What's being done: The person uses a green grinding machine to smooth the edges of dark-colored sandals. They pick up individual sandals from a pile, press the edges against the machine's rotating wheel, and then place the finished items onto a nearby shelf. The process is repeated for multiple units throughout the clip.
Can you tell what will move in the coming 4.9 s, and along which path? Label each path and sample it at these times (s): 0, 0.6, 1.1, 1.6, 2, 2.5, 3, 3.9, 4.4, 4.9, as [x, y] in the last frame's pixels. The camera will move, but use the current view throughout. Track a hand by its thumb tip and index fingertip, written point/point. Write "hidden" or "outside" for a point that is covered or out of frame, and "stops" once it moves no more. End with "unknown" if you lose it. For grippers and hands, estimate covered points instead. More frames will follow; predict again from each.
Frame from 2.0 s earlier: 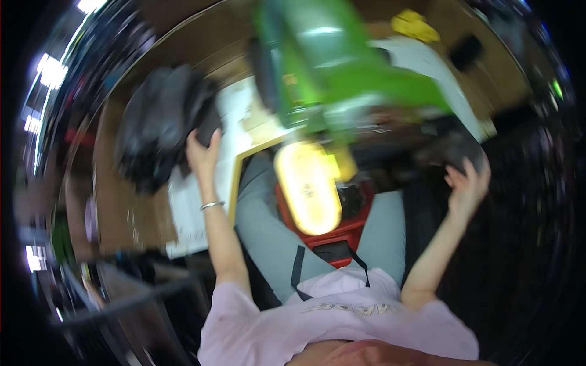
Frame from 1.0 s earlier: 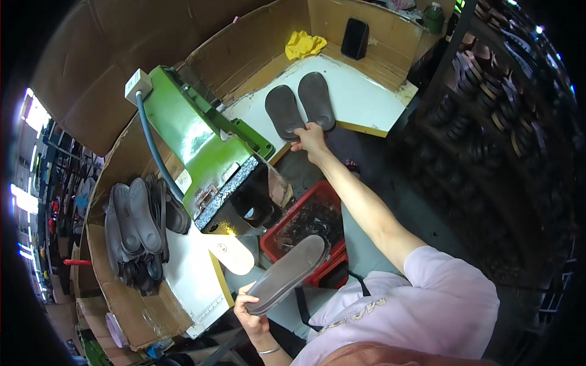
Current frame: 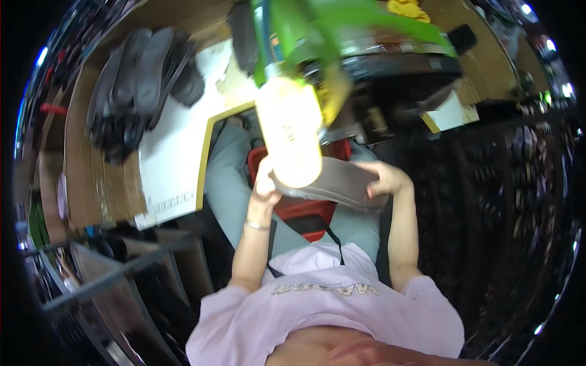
dark gray sandal sole: [330, 181] [349, 189] [383, 161] [326, 165] [280, 182] [327, 198] [355, 190] [356, 161] [315, 173] [319, 200]
left hand: [283, 186]/[288, 157] [341, 165]/[338, 157] [335, 167]/[335, 156] [273, 167]/[274, 153] [227, 178]/[228, 168] [330, 182]/[325, 165] [315, 170]/[310, 157] [312, 172]/[305, 159] [252, 171]/[255, 166] [305, 230]/[304, 223]
right hand: [363, 185]/[353, 162] [343, 237]/[343, 210] [432, 148]/[433, 131] [385, 142]/[390, 123] [340, 162]/[349, 140] [334, 160]/[345, 139] [385, 226]/[385, 212] [412, 141]/[410, 133] [363, 154]/[362, 145] [321, 160]/[333, 134]

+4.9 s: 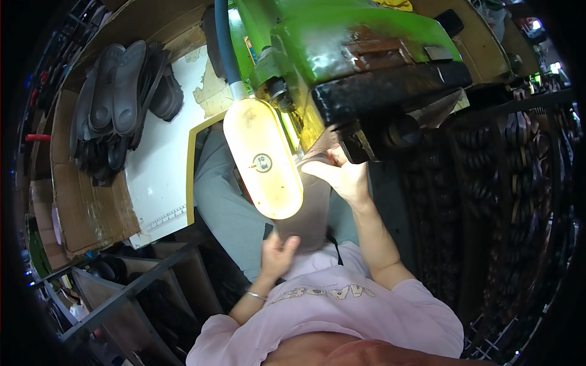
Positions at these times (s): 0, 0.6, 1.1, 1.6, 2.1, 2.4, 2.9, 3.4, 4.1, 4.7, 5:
dark gray sandal sole: [307, 209] [352, 57] [338, 36] hidden hidden hidden hidden hidden hidden hidden hidden
dark gray sandal sole: [211, 46] [192, 117] [185, 192] [344, 201] [361, 190] [358, 164] [281, 184] [307, 203] [351, 185] [328, 172] [350, 172]
left hand: [297, 235]/[296, 228] [206, 91]/[196, 88] [183, 204]/[159, 180] [342, 182]/[340, 171] [320, 177]/[318, 166] [310, 170]/[309, 157] [234, 186]/[233, 172] [305, 211]/[303, 192] [295, 182]/[286, 164] [277, 181]/[268, 174] [310, 171]/[301, 151]
right hand: [306, 167]/[317, 138] [368, 93]/[368, 92] [313, 132]/[309, 121] [331, 235]/[332, 216] [402, 203]/[402, 178] [416, 121]/[410, 108] [359, 148]/[357, 129] [315, 160]/[322, 142] [403, 196]/[400, 186] [390, 151]/[387, 141] [417, 153]/[411, 147]

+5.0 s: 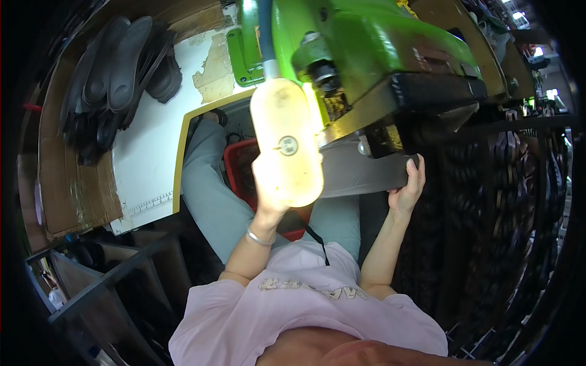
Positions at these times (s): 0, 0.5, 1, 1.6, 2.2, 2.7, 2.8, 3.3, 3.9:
dark gray sandal sole: [350, 171] [287, 179] [292, 209] [359, 163] [326, 175] [347, 173] [331, 178] [338, 185] [356, 42]
dark gray sandal sole: [129, 64] [129, 64] [129, 64] [129, 64] [129, 64] [129, 64] [129, 64] [129, 64] [167, 180]
left hand: [309, 166]/[301, 146] [225, 175]/[223, 164] [276, 230]/[267, 228] [309, 166]/[300, 156] [272, 174]/[257, 172] [291, 165]/[285, 163] [270, 168]/[262, 176] [131, 115]/[124, 118] [159, 194]/[150, 182]
right hand: [411, 160]/[406, 153] [351, 156]/[347, 146] [306, 157]/[321, 140] [415, 156]/[411, 154] [389, 158]/[388, 144] [409, 142]/[406, 135] [390, 141]/[386, 133] [393, 168]/[387, 165] [358, 67]/[354, 66]

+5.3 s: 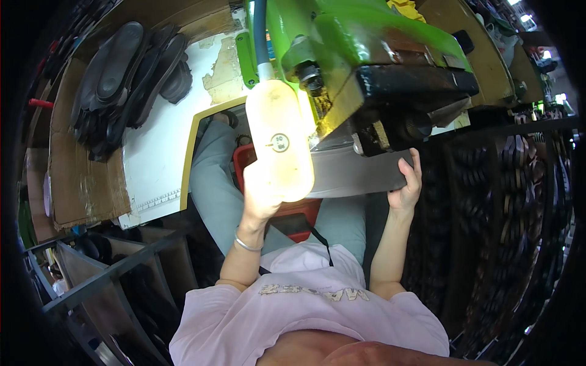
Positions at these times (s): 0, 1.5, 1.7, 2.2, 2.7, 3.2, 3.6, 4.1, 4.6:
dark gray sandal sole: [348, 174] [366, 186] [356, 173] [277, 184] [303, 209] [411, 58] [385, 34] hidden hidden
black sandal sole: hidden hidden hidden hidden hidden hidden hidden [140, 91] [244, 163]
left hand: [294, 174]/[291, 153] [321, 178]/[316, 157] [304, 169]/[301, 152] [220, 176]/[218, 160] [293, 233]/[282, 225] [137, 116]/[111, 117] [137, 127]/[129, 102] [132, 129]/[112, 116] [222, 215]/[226, 197]
right hand: [402, 164]/[404, 148] [413, 192]/[413, 185] [419, 137]/[415, 131] [344, 153]/[344, 134] [308, 155]/[316, 154] [411, 87]/[426, 82] [384, 70]/[396, 70] [329, 160]/[337, 150] [287, 198]/[276, 178]

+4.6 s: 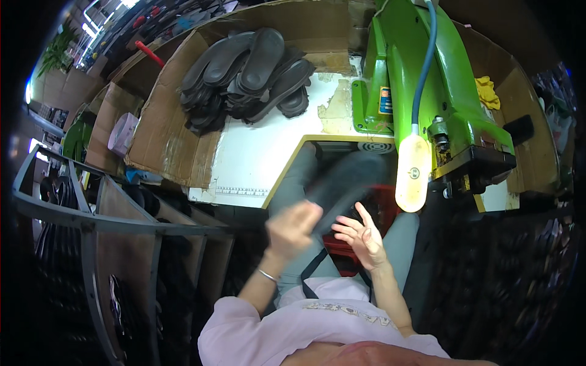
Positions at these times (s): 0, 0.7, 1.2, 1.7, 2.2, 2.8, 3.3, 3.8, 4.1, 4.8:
black sandal sole: [343, 188] [468, 125] hidden hidden hidden hidden hidden hidden hidden hidden
dark gray sandal sole: [281, 89] [248, 126] [368, 224] [402, 238] [426, 220] [375, 215] [436, 212] [382, 212] [379, 227] [406, 239]
left hand: [306, 224]/[318, 210] [215, 137]/[215, 138] [352, 211]/[352, 198] [394, 210]/[394, 204] [390, 210]/[391, 198] [319, 204]/[321, 195] [410, 211]/[403, 200] [332, 191]/[332, 187] [327, 244]/[324, 236] [389, 213]/[389, 202]
right hand: [367, 228]/[360, 211] [473, 139]/[479, 144] [370, 268]/[376, 241] [382, 281]/[393, 257] [473, 210]/[478, 196] [417, 214]/[428, 192] [483, 194]/[489, 185] [429, 211]/[438, 197] [403, 210]/[413, 190] [404, 279]/[407, 269]

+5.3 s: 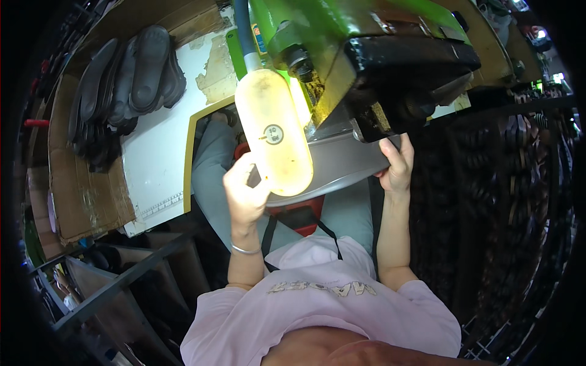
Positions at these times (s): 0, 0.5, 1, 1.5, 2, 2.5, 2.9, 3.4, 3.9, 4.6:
dark gray sandal sole: [325, 167] [356, 162] [308, 174] [294, 196] [240, 179] [296, 169] [273, 195] [322, 178] [342, 98] [392, 19]
left hand: [279, 172]/[270, 155] [311, 157]/[301, 146] [249, 171]/[243, 164] [274, 227]/[266, 217] [211, 175]/[208, 154] [239, 177]/[221, 159] [228, 224]/[231, 210] [259, 199]/[261, 185] [319, 145]/[318, 142] [176, 100]/[153, 98]
right hand: [384, 141]/[382, 129] [400, 164]/[397, 155] [363, 144]/[362, 134] [307, 149]/[314, 143] [307, 208]/[307, 183] [361, 144]/[361, 134] [305, 154]/[310, 149] [361, 168]/[362, 159] [388, 143]/[384, 143] [358, 166]/[359, 173]

